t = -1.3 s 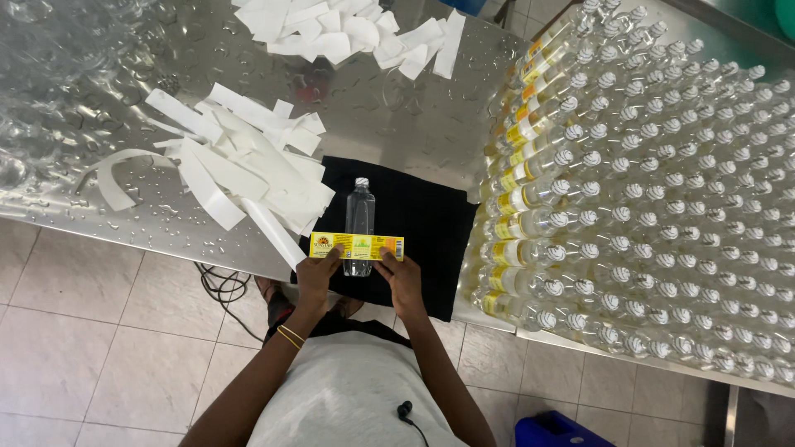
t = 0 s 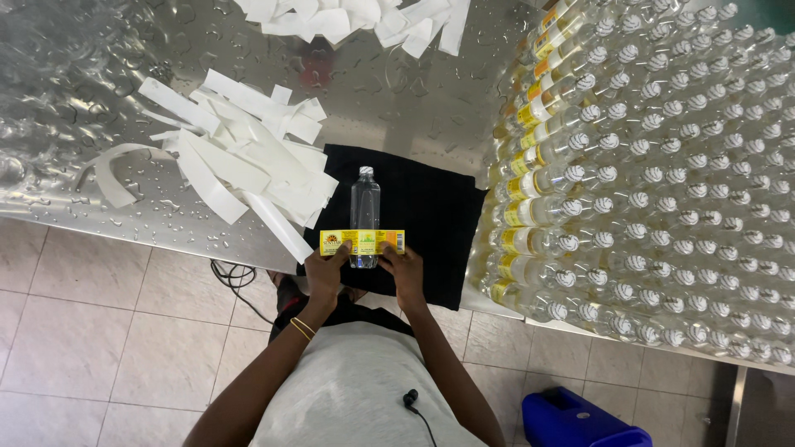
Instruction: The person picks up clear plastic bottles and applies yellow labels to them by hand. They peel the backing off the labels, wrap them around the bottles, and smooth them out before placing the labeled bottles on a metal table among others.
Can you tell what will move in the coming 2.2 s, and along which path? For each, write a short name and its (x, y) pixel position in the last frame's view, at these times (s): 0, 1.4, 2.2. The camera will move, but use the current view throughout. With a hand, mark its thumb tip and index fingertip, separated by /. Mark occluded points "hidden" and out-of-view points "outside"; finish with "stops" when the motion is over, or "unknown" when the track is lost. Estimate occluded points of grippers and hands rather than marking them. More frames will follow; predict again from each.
yellow label: (363, 242) (354, 230) (381, 251)
left hand: (356, 239)/(346, 247) (348, 230)/(340, 236) (373, 221)/(363, 202)
right hand: (378, 244)/(383, 241) (364, 241)/(385, 234) (363, 261)/(389, 221)

